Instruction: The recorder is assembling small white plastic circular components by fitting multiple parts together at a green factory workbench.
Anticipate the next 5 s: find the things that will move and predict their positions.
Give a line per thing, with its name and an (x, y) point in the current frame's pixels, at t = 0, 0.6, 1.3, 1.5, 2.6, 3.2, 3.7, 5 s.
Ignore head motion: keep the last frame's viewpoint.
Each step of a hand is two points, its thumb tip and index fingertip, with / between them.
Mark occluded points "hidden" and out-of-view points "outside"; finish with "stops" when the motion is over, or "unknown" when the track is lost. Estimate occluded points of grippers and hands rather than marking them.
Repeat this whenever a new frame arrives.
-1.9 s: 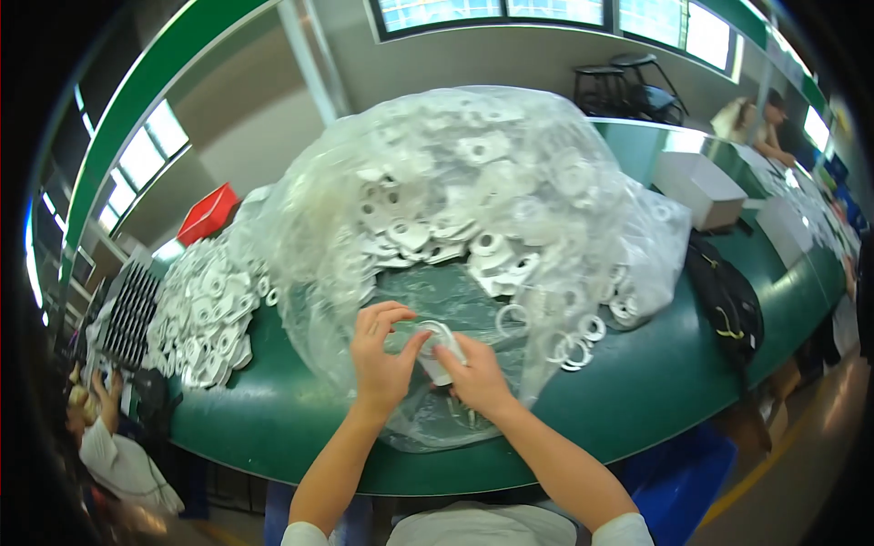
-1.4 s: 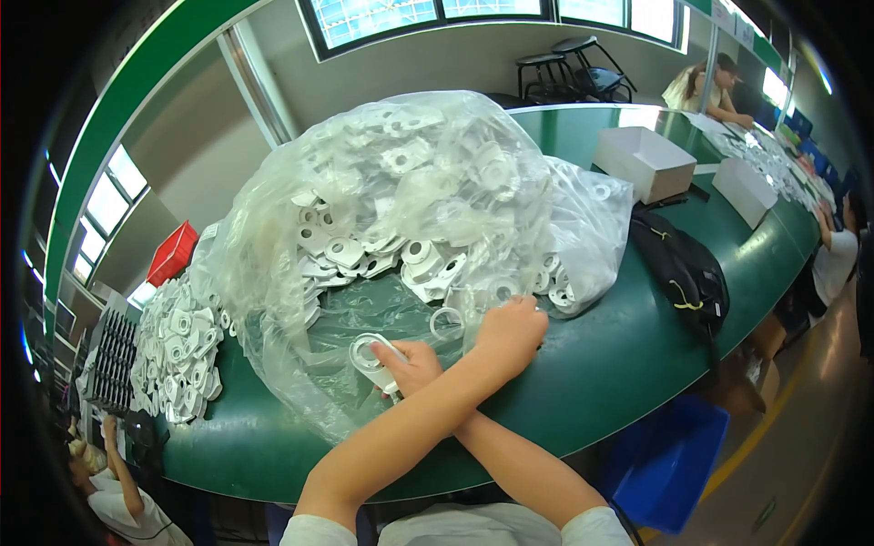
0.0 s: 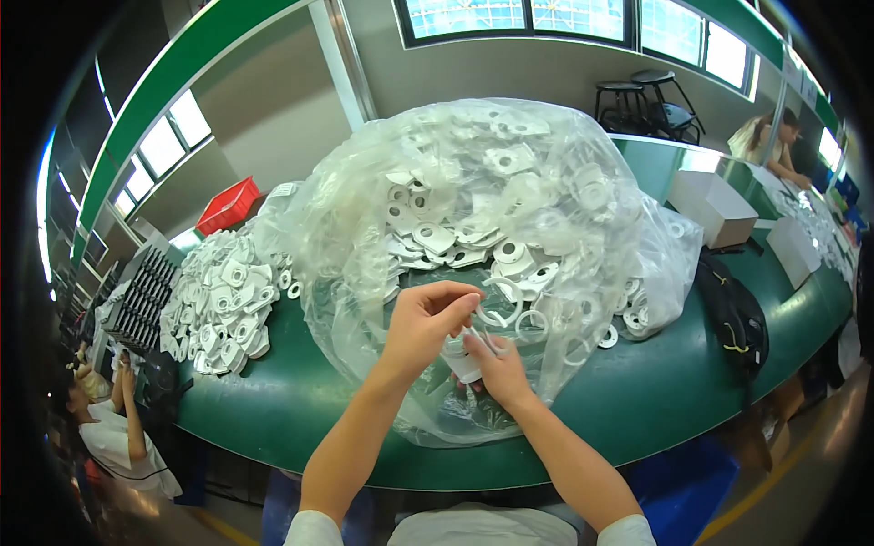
white plastic plate with round hole: (463, 358) (459, 345) (455, 345) (459, 343) (448, 346) (468, 347) stops
white plastic split ring: hidden (601, 362) (620, 363) (597, 363) (608, 372) (451, 317) (461, 332) (460, 333)
white plastic split ring: (579, 362) (579, 362) (620, 386) (594, 371) (603, 375) stops
left hand: (476, 298)/(484, 295) (593, 348)/(592, 345) (602, 353)/(602, 358) (592, 341)/(590, 342) (599, 372)/(597, 370) (428, 315)/(431, 307) (442, 328)/(446, 320) (447, 333)/(454, 328)
right hand: (470, 334)/(457, 348) (462, 329)/(450, 338) (456, 331)/(447, 343) (459, 328)/(451, 344) (452, 333)/(445, 344) (481, 324)/(458, 342) (493, 322)/(464, 342) (469, 345)/(461, 336)

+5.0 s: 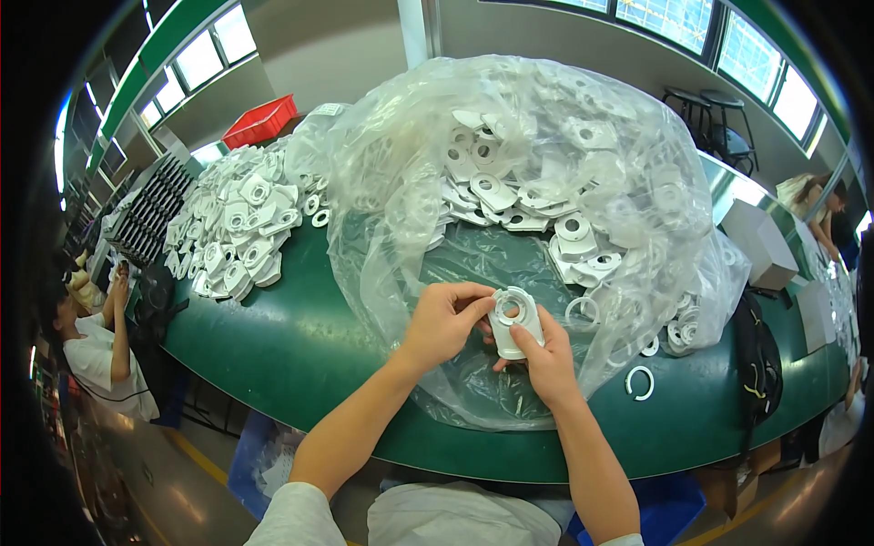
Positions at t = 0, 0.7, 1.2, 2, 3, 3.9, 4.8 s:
white plastic plate with round hole: (515, 324) (505, 352) (518, 335) (516, 330) (520, 327) (266, 240) hidden
white plastic split ring: (511, 306) (502, 331) (517, 320) (518, 317) (519, 313) (256, 234) hidden
left hand: (494, 301)/(501, 297) (506, 317)/(507, 315) (503, 318)/(511, 301) (502, 318)/(519, 299) (514, 337)/(524, 307) (248, 233)/(245, 233) (484, 225)/(492, 211)
right hand: (515, 321)/(506, 307) (516, 320)/(501, 339) (552, 303)/(505, 322) (520, 331)/(510, 313) (524, 339)/(515, 303) (506, 330)/(493, 320) (493, 326)/(482, 320)

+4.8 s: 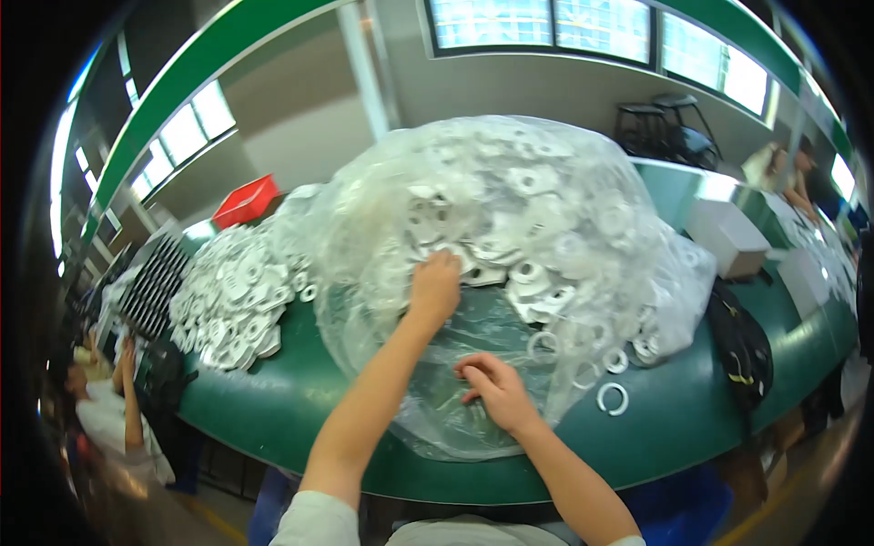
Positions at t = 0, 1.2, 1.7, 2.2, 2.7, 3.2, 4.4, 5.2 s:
white plastic plate with round hole: (448, 255) (488, 354) (475, 362) (470, 363) (475, 360) (483, 356) (482, 369) (484, 367)
white plastic split ring: (613, 399) (613, 399) (613, 399) (556, 362) (490, 319) (476, 337) (476, 352) (478, 352)
white plastic washer: (616, 360) (490, 338) (472, 346) (464, 348) (474, 345) (481, 343) (478, 355) (481, 353)
left hand: (451, 282)/(457, 268) (509, 331)/(513, 320) (478, 344)/(472, 332) (607, 420)/(617, 420) (476, 323)/(482, 311) (458, 344)/(460, 341) (459, 351)/(461, 342) (461, 353)/(465, 345)
right hand: (466, 370)/(457, 366) (500, 342)/(487, 333) (474, 358)/(474, 346) (468, 358)/(468, 342) (481, 352)/(477, 339) (484, 371)/(484, 341) (482, 370)/(478, 351) (484, 369)/(480, 351)

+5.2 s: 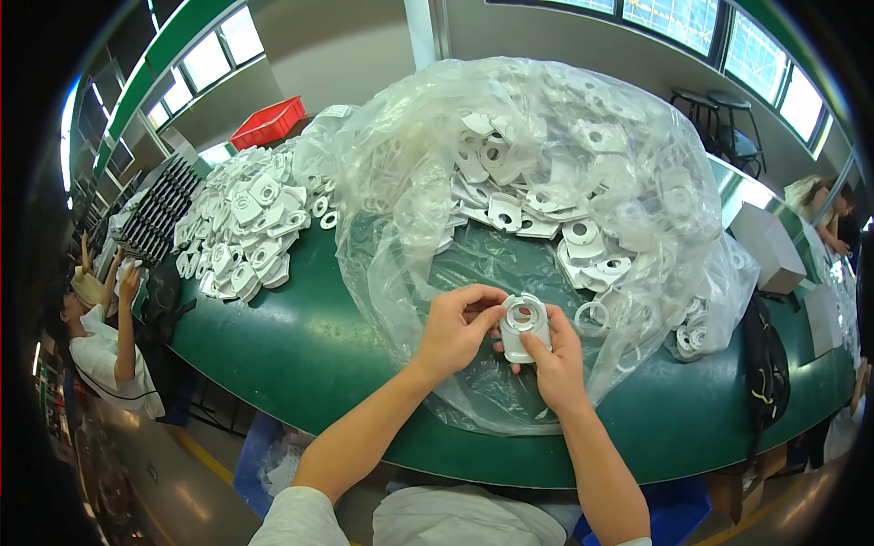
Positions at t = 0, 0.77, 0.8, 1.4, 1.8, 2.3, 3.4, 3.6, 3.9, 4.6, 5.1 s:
white plastic plate with round hole: (524, 330) (529, 330) (528, 330) (518, 346) (514, 348) (528, 333) (523, 328) (528, 329) (531, 323) (530, 326) (502, 313)
white plastic split ring: (523, 313) (527, 318) (525, 318) (522, 323) (512, 333) (530, 329) (524, 325) (530, 311) (532, 308) (531, 312) (500, 293)
white plastic washer: (523, 314) (526, 319) (525, 319) (517, 331) (511, 335) hidden hidden (531, 314) (532, 310) (531, 315) (501, 296)
left hand: (502, 310)/(507, 301) (510, 325)/(521, 295) (508, 324)/(521, 295) (509, 322)/(515, 314) (510, 321)/(508, 315) (515, 334)/(521, 319) (509, 326)/(515, 306) (511, 327)/(516, 296) (520, 334)/(522, 304) (524, 336)/(522, 313) (477, 294)/(482, 302)
right hand: (525, 332)/(522, 312) (526, 329)/(521, 320) (526, 327)/(521, 321) (528, 322)/(513, 333) (527, 325)/(513, 341) (528, 338)/(529, 332) (534, 328)/(531, 319) (544, 319)/(529, 316) (534, 331)/(530, 306) (531, 336)/(529, 311) (532, 332)/(524, 303)

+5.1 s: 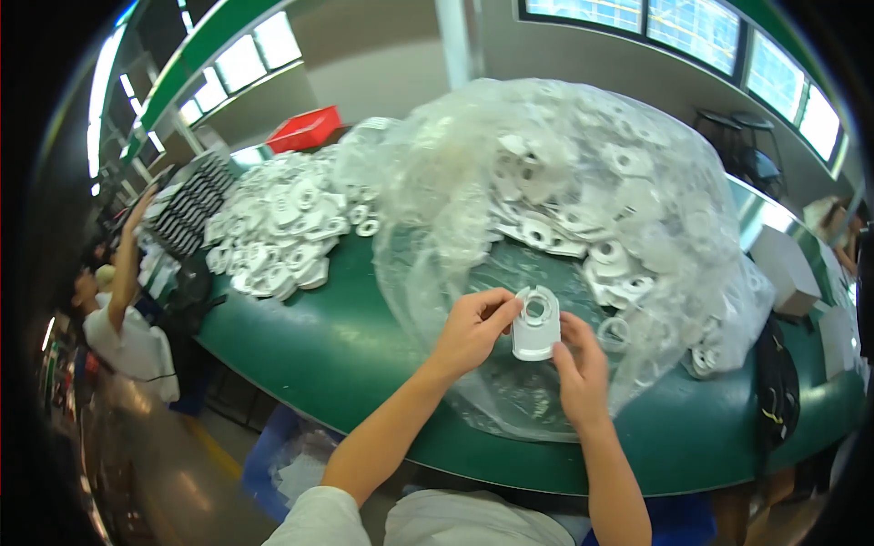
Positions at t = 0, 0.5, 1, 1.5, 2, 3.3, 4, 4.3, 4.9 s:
white plastic plate with round hole: hidden hidden (547, 232) (572, 293) (539, 344) (562, 343) (545, 345) stops
white plastic washer: hidden hidden hidden hidden hidden (561, 327) (541, 337) stops
left hand: (513, 306)/(517, 313) (279, 201)/(277, 209) (512, 247)/(524, 230) (554, 284)/(562, 269) (676, 347)/(680, 330) (556, 326)/(548, 319) (647, 391)/(652, 388) (640, 381)/(639, 377) (630, 392)/(632, 386)
right hand: (562, 344)/(557, 316) outside outside (586, 327)/(615, 293) (545, 336)/(545, 329) (569, 335)/(564, 324) (550, 340)/(558, 330) (545, 337)/(548, 332) (544, 336)/(549, 332)

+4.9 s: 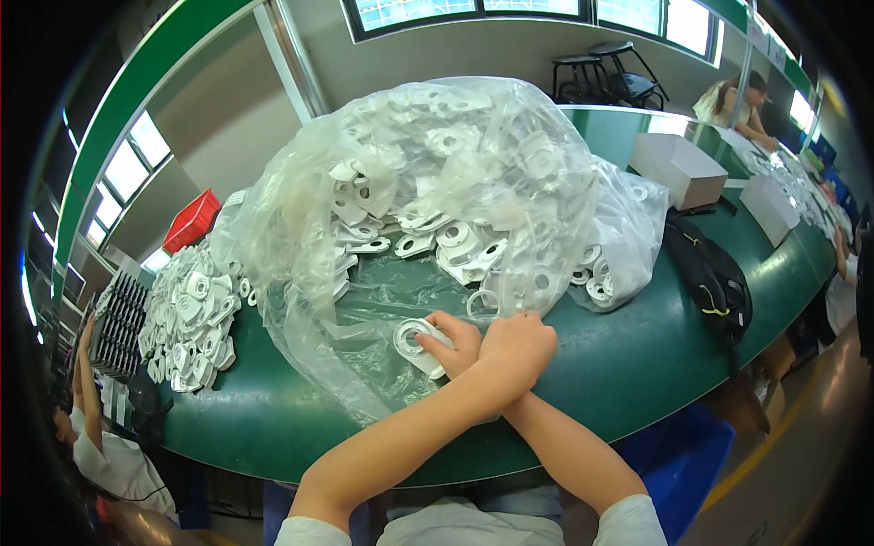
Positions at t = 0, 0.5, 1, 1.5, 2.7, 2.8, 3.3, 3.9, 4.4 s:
white plastic plate with round hole: (422, 347) (432, 339) (442, 331) (438, 331) (439, 337) (440, 335) (439, 344) (440, 342) (445, 339)
white plastic split ring: hidden (421, 313) (383, 308) (424, 315) (425, 322) (427, 321) (428, 327) stops
white plastic washer: (414, 337) (425, 324) (436, 317) (431, 317) (432, 324) (434, 323) (434, 327) stops
left hand: (533, 354)/(532, 348) (425, 304)/(427, 297) (371, 309)/(372, 305) (409, 320)/(415, 316) (413, 323)/(420, 318) (414, 324)/(420, 318) (426, 336)/(428, 320) (423, 331)/(427, 315) (437, 352)/(434, 309)
right hand: (416, 337)/(424, 330) (433, 324)/(431, 319) (442, 333)/(439, 316) (446, 343)/(441, 313) (440, 339)/(438, 318) (441, 335)/(438, 317) (444, 324)/(434, 335) (455, 315)/(438, 335) (449, 347)/(439, 328)

